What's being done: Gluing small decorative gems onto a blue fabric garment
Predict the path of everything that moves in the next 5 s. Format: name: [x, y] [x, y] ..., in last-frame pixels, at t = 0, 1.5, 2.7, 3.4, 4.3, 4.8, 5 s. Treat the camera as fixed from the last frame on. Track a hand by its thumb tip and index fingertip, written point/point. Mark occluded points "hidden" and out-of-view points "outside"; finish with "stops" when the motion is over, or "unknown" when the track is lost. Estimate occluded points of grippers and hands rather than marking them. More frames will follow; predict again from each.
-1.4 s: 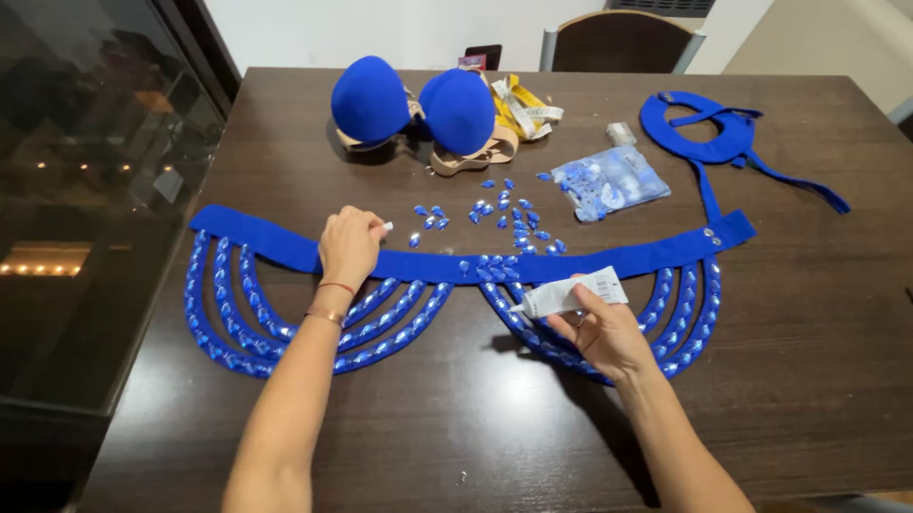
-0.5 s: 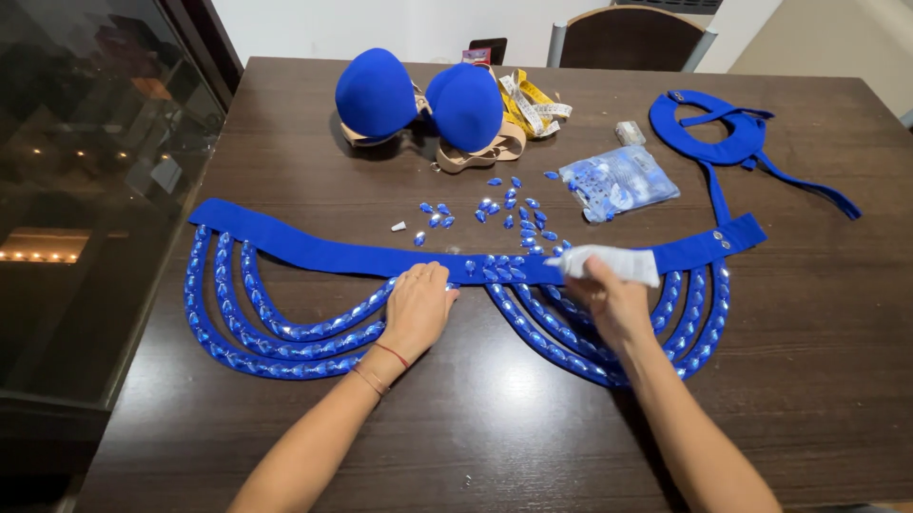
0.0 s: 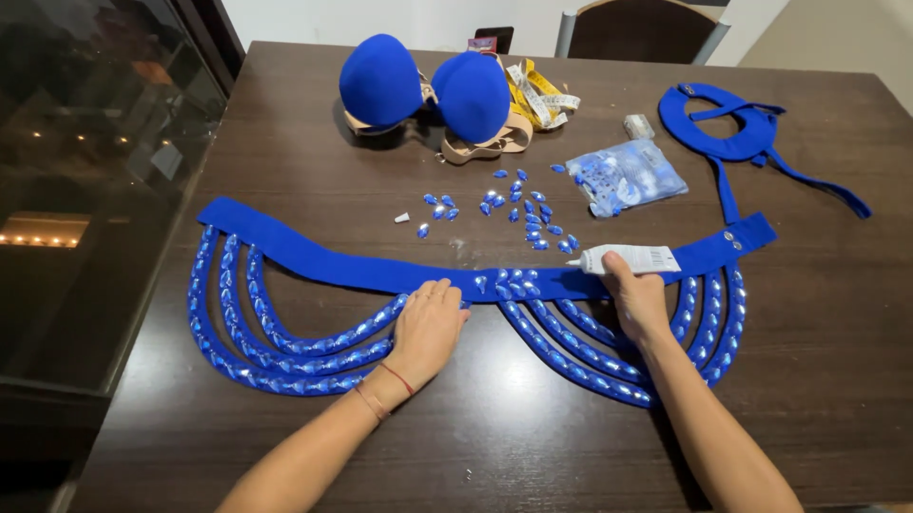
glue tube: [628, 261] [604, 280] [627, 358] [641, 325] [622, 325] [617, 328] [614, 334]
blue teardrop gem: [479, 282] hidden [530, 325] stops
left hand: [466, 315]/[453, 300] [485, 300]/[481, 284] [518, 319]/[540, 318] [511, 304]/[531, 305] [512, 310]/[533, 311] stops
right hand: [602, 248]/[611, 250] [574, 276]/[577, 272] [574, 338]/[588, 333] [593, 315]/[631, 296] [623, 308]/[594, 290] [618, 313]/[591, 293] [613, 318]/[588, 298]

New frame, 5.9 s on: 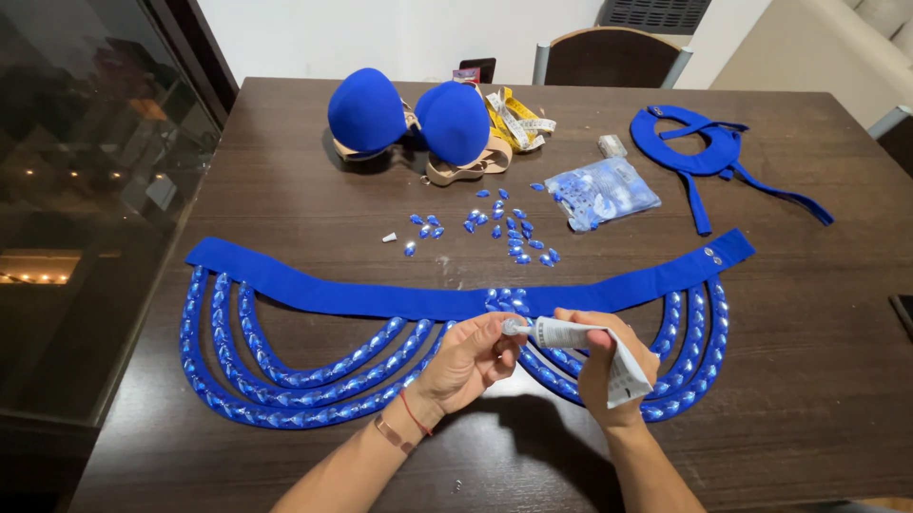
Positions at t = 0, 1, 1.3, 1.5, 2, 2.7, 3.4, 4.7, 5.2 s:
glue tube: [591, 343] [614, 341] [623, 321] [597, 326] [525, 405] stops
blue teardrop gem: [511, 326] [508, 324] [507, 324] [505, 319] hidden hidden hidden [468, 298] hidden
left hand: [497, 321]/[520, 322] [497, 318]/[519, 319] [496, 317]/[517, 318] [495, 312]/[514, 314] [469, 313]/[464, 296] [480, 313]/[470, 301] [481, 317]/[472, 302] [473, 318]/[463, 292] [476, 317]/[467, 302]
right hand: [589, 331]/[572, 314] [624, 330]/[590, 305] [623, 296]/[593, 295] [583, 319]/[565, 308] [512, 414]/[520, 351] [529, 378]/[553, 311] [537, 352]/[567, 283] [531, 347]/[559, 282] [529, 349]/[553, 284]

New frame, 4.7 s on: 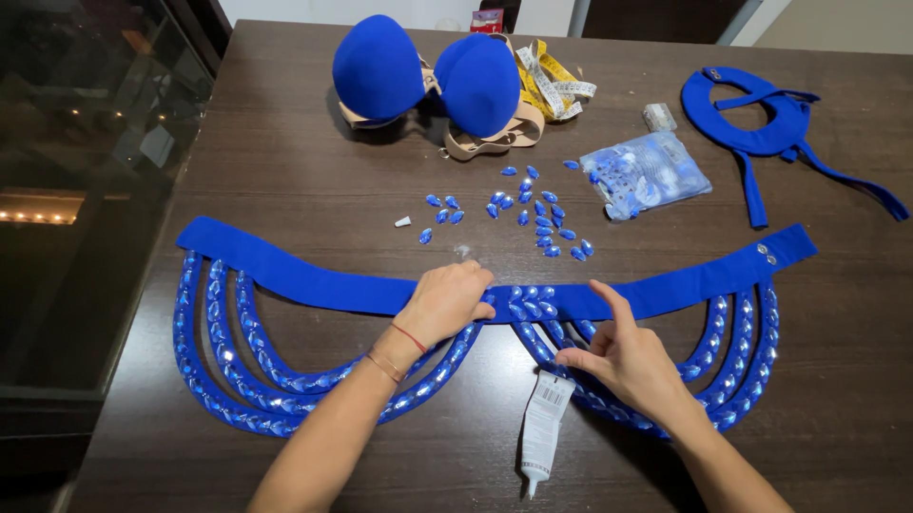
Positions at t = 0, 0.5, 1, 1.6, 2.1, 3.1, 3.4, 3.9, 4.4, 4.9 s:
left hand: [493, 318]/[483, 288] [497, 315]/[487, 298] [497, 316]/[487, 298] [465, 300]/[465, 285] [486, 303]/[479, 301] [469, 306]/[481, 297] [472, 311]/[495, 304] [470, 306]/[493, 302] [457, 301]/[466, 302] [456, 307]/[465, 309]
right hand: [559, 359]/[594, 286] [556, 360]/[587, 286] [500, 356]/[504, 298] [526, 323]/[527, 282] [502, 306]/[498, 292] [549, 294]/[549, 284] [560, 300]/[558, 290] [562, 302]/[558, 292] [544, 300]/[538, 291] [492, 303]/[494, 296]

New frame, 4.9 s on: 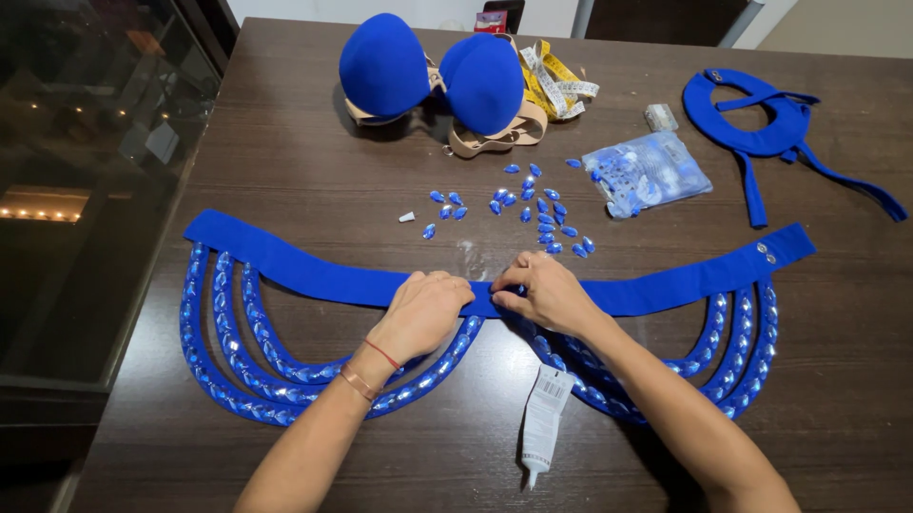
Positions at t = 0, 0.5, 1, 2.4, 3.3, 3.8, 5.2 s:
blue teardrop gem: hidden hidden hidden hidden [498, 267] [476, 247] [466, 299]
blue teardrop gem: [520, 304] [520, 304] [520, 304] [520, 304] [519, 305] [513, 307] [632, 319]
left hand: [460, 302]/[468, 305] [459, 305]/[468, 305] [459, 302]/[468, 305] [468, 294]/[481, 272] [498, 271]/[497, 261] [476, 252]/[469, 247] [460, 297]/[463, 281]
right hand: [496, 298]/[498, 291] [496, 299]/[499, 293] [514, 278]/[512, 275] [517, 292]/[519, 281] [512, 298]/[516, 291] [512, 318]/[519, 307] [634, 322]/[633, 311]

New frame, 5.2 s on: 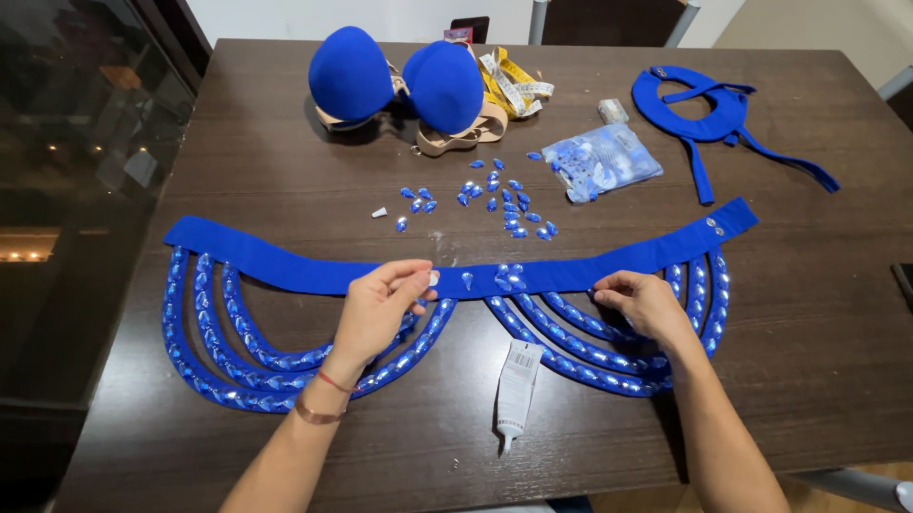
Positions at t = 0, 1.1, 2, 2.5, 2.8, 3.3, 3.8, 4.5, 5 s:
glue tube: [516, 390] [500, 407] [559, 342] [568, 277] [576, 289] [572, 291] [563, 312] [548, 325] [551, 323]
blue teardrop gem: [432, 278] [446, 316] [458, 329] [467, 329] [473, 337] [481, 350] [490, 340] stops
left hand: [427, 276]/[429, 262] [450, 325]/[447, 308] [463, 344]/[458, 318] [474, 343]/[468, 319] [477, 351]/[473, 327] [487, 359]/[489, 343] [495, 350]/[492, 332] stops
right hand: [596, 298]/[596, 288] [509, 400]/[480, 391] [561, 359]/[573, 316] [602, 253]/[595, 249] [643, 226]/[609, 247] [628, 226]/[625, 270] [652, 245]/[612, 286] [617, 249]/[595, 303] [623, 249]/[599, 303]

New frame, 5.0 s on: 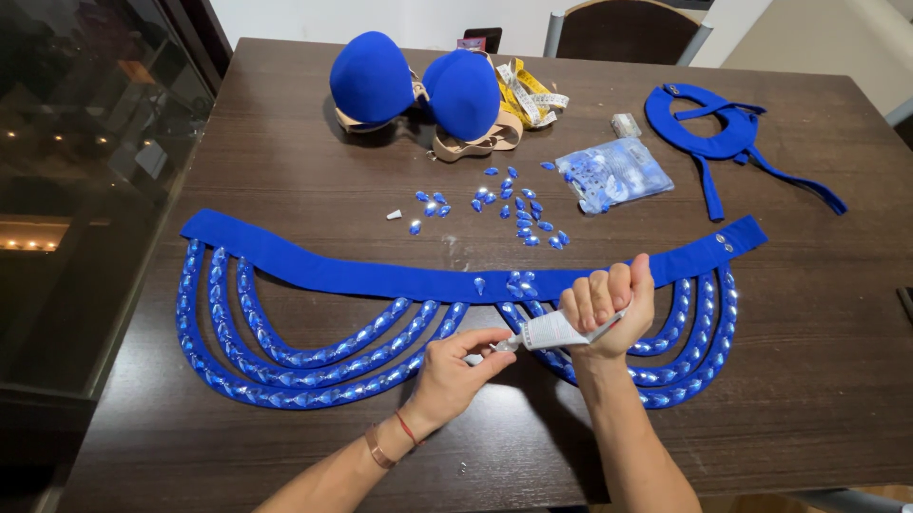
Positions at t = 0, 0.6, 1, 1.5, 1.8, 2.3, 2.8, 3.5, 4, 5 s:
glue tube: [568, 328] [570, 326] [569, 329] [576, 358] [517, 398] stops
blue teardrop gem: [505, 345] [504, 344] [504, 343] [494, 334] [489, 341] [508, 391] [516, 389] [526, 287] [499, 293] [505, 294]
left hand: [511, 357]/[509, 336] [509, 355]/[507, 334] [508, 355]/[505, 333] [498, 345]/[493, 325] [486, 345]/[483, 331] [504, 398]/[504, 393] [512, 399]/[503, 399] [466, 325]/[452, 297] [474, 286]/[476, 275] [492, 296]/[493, 291]
right hand: [642, 257]/[617, 309] [647, 256]/[622, 310] [648, 258]/[623, 312] [588, 260]/[581, 297] [503, 351]/[500, 350] [519, 392]/[513, 390] [524, 387]/[517, 390] [524, 295]/[535, 285] [498, 298]/[510, 291] [544, 290]/[540, 273]

